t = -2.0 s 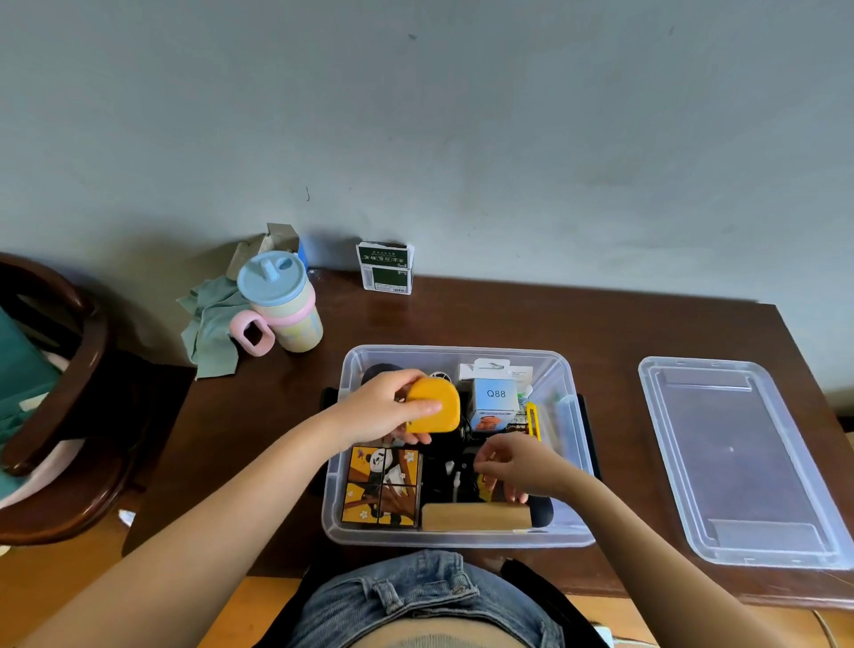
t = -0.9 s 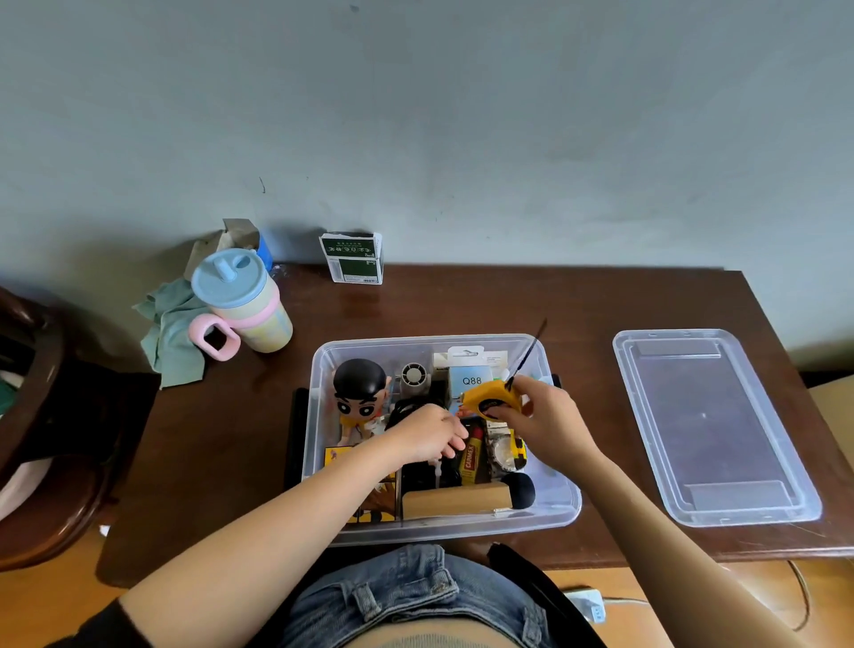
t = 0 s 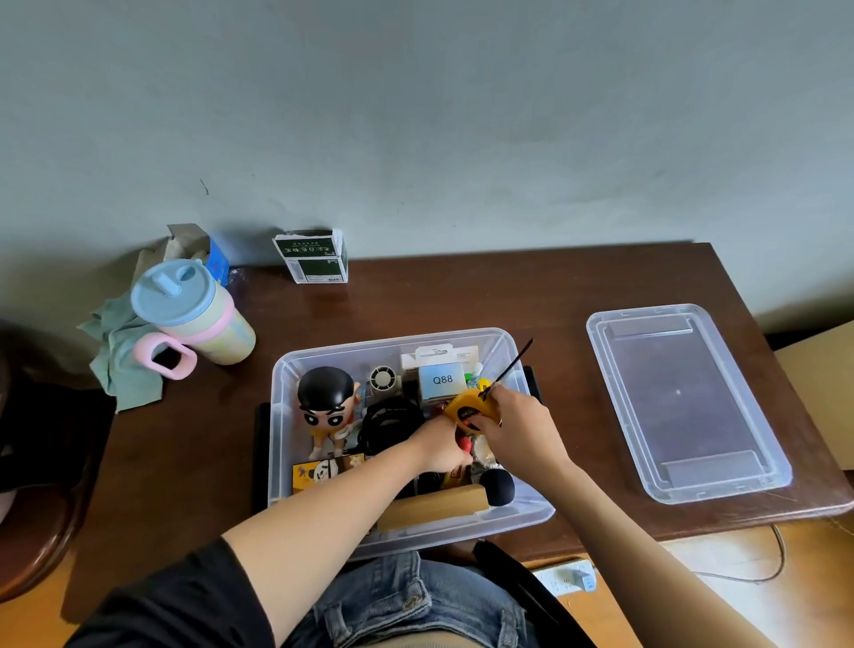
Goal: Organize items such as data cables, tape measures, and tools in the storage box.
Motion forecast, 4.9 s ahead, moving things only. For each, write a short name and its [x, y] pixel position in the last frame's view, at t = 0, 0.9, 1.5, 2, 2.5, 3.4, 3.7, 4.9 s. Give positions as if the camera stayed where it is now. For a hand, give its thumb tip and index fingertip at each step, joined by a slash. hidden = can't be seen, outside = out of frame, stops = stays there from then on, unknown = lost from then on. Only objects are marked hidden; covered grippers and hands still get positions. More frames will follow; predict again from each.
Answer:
yellow tape measure: [471, 408] [458, 417] [444, 423] [438, 428] [438, 430] [434, 431] [444, 418] [441, 422]
yellow lip balm tube with red cap: [459, 461] [416, 482] [365, 508] stops
coiled black cable: [391, 422] [390, 421] [403, 430] [403, 415] [403, 424] [408, 424] [399, 428] [400, 426]
left hand: [466, 458]/[465, 447] [408, 450]/[414, 461] [373, 417]/[394, 408] [382, 420]/[405, 418] [397, 420]/[412, 415] [383, 419]/[387, 411] [378, 426]/[382, 417] [370, 414]/[380, 412]
right hand: [472, 408]/[483, 408] [470, 419]/[475, 416] [466, 423]/[444, 410] [474, 426]/[459, 416] [475, 421]/[460, 413] [466, 425]/[454, 416] [491, 417]/[468, 395] [483, 417]/[451, 410]

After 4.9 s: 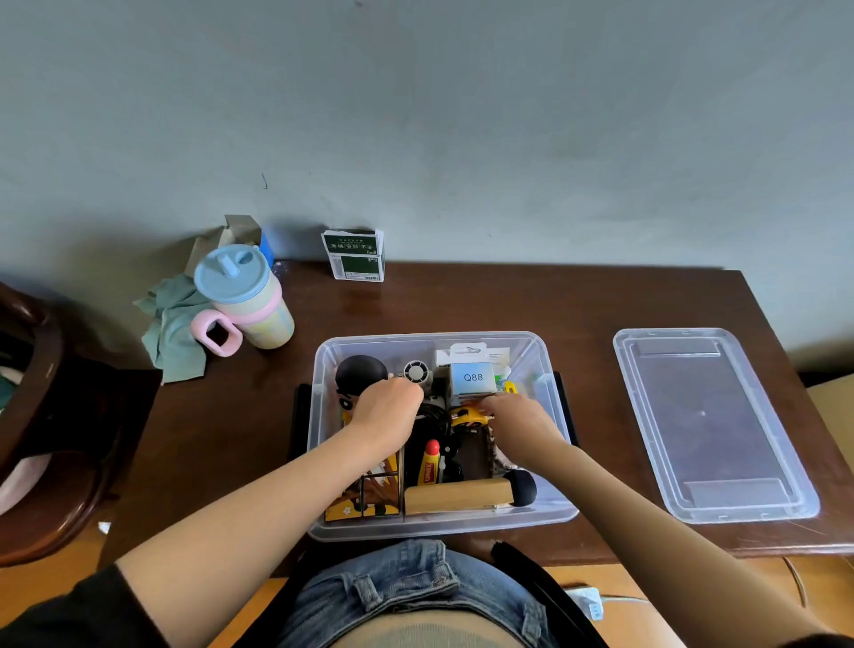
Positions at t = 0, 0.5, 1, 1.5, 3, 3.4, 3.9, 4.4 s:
left hand: [401, 404]/[409, 404] [425, 405]/[436, 389] [428, 407]/[438, 389] [430, 417]/[443, 406] [429, 455]/[454, 438] [441, 447]/[454, 434] [447, 436]/[471, 424] [457, 436]/[447, 430]
right hand: [509, 417]/[477, 408] [529, 448]/[524, 448] [515, 434]/[514, 437] [471, 436]/[483, 427] [498, 433]/[486, 426] [493, 433]/[487, 422] [526, 475]/[513, 464] [523, 474]/[514, 469]

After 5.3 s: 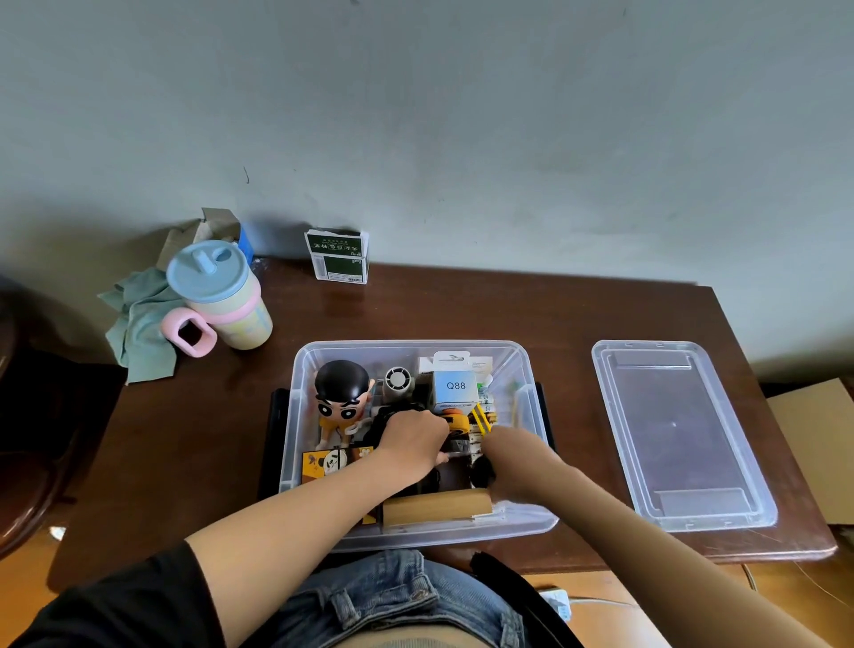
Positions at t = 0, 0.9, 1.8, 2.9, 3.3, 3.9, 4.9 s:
yellow lip balm tube with red cap: [391, 484] [391, 484] [391, 484] [391, 484] [391, 484] [391, 484] [398, 455]
round black case: [483, 470] [461, 464] [447, 469] stops
left hand: [442, 446]/[424, 439] [408, 461]/[436, 463] [398, 455]/[420, 454] [433, 444]/[425, 438] [424, 421]/[433, 427] [364, 426]/[374, 423] [380, 413]/[390, 418]
right hand: [489, 480]/[497, 471] [457, 473]/[478, 467] [440, 471]/[464, 470] [472, 472]/[473, 473] [463, 468]/[475, 469] [402, 456]/[412, 472] [413, 461]/[428, 472]

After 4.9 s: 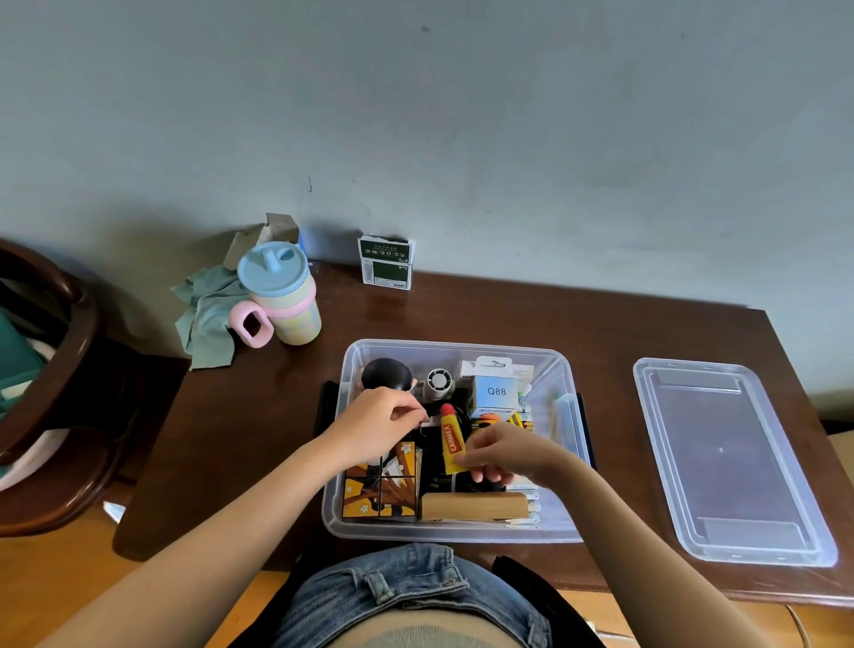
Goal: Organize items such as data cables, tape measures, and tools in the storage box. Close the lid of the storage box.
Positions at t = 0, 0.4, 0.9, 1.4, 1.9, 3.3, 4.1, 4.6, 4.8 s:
yellow lip balm tube with red cap: [452, 440] [480, 416] [494, 475] [482, 484] [481, 478] [476, 495] stops
yellow utility knife: [516, 421] [516, 421] [516, 421] [516, 421] [516, 421] [519, 415] [520, 414] [525, 441] [528, 420]
left hand: [423, 410]/[432, 416] [480, 426]/[476, 424] [440, 456]/[443, 464] [440, 449]/[440, 453] [438, 448]/[440, 452] [468, 486]/[448, 456] [474, 482]/[444, 461] [467, 405]/[475, 394] [465, 409]/[495, 382]
right hand: [452, 459]/[467, 471] [477, 433]/[480, 425] [502, 467]/[500, 461] [495, 487]/[483, 478] [490, 475]/[483, 467] [493, 457]/[505, 452] [524, 443]/[522, 448] [534, 444]/[522, 443] [534, 451]/[523, 450]

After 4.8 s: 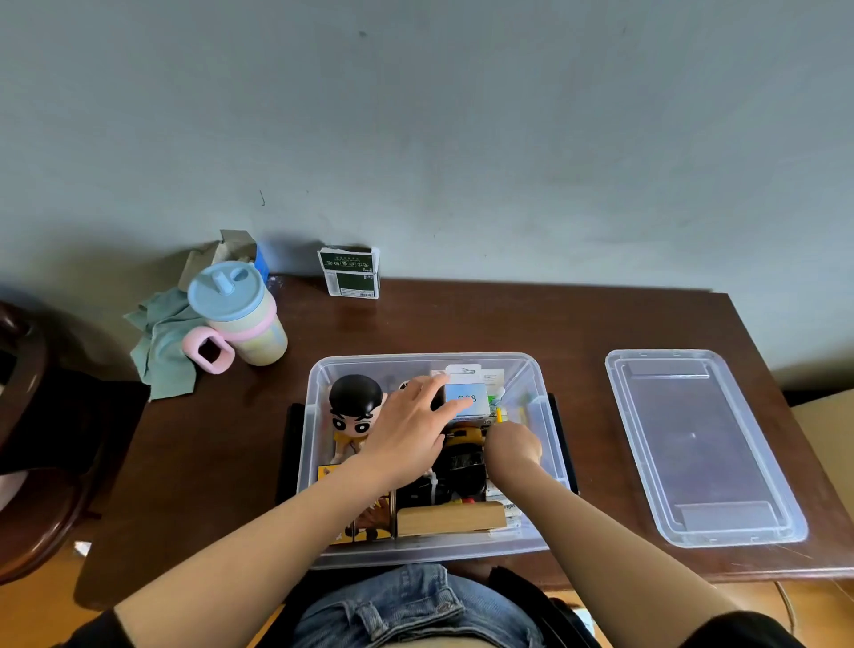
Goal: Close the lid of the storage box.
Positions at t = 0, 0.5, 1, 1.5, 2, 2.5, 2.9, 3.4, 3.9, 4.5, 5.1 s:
clear plastic storage box: [428, 457] [428, 457] [428, 457] [428, 457] [435, 446] [441, 419] stops
left hand: [436, 421]/[465, 390] [425, 431]/[462, 399] [423, 435]/[462, 399] [358, 409]/[374, 379] [324, 419]/[309, 385] [333, 394]/[315, 363] [331, 393]/[315, 362] [332, 388]/[317, 359] [332, 390]/[317, 360] [669, 419]/[691, 420] [651, 478]/[642, 454]
right hand: [511, 455]/[500, 454] [501, 474]/[486, 424] [503, 472]/[493, 433] [543, 425]/[533, 398] [544, 418]/[544, 439] [408, 412]/[400, 398] [378, 433]/[382, 432] [557, 413]/[563, 389] [557, 429]/[563, 403] [748, 480]/[739, 469] [780, 498]/[773, 514]

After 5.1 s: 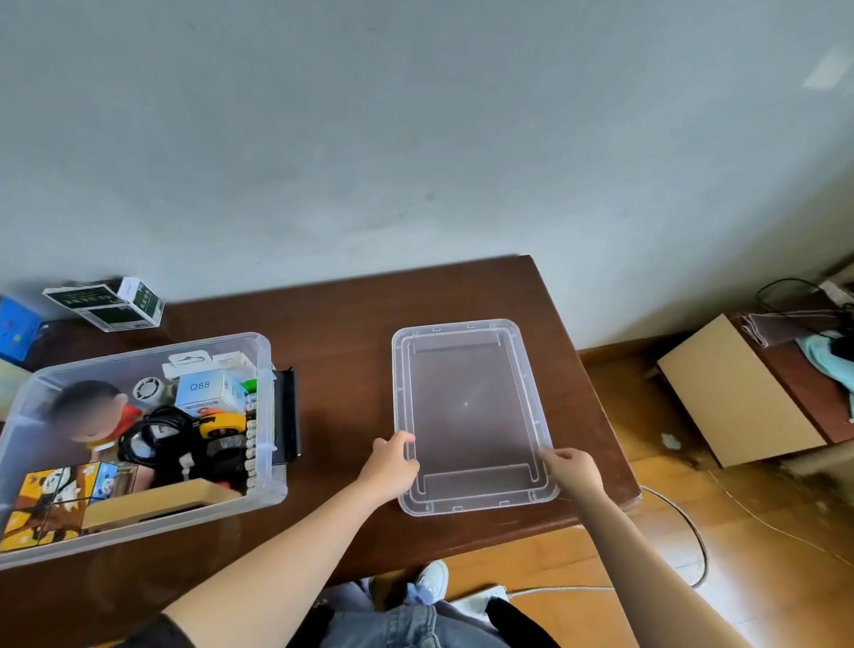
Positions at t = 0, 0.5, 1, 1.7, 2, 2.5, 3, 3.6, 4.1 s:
clear plastic lid: [470, 413] [452, 331] [319, 328] [147, 416] [145, 437] [159, 438] [163, 440] stops
left hand: [409, 454]/[413, 432] [439, 418]/[434, 369] [230, 347]/[255, 339] outside outside [4, 439]/[11, 442] [59, 395]/[45, 358] outside outside/[6, 446]
right hand: [540, 448]/[540, 465] [476, 314]/[471, 326] [402, 293]/[403, 282] [246, 354]/[261, 344] [239, 378]/[255, 363] [255, 390]/[260, 375] [220, 363]/[253, 324] [275, 359]/[307, 345] [316, 388]/[294, 408]

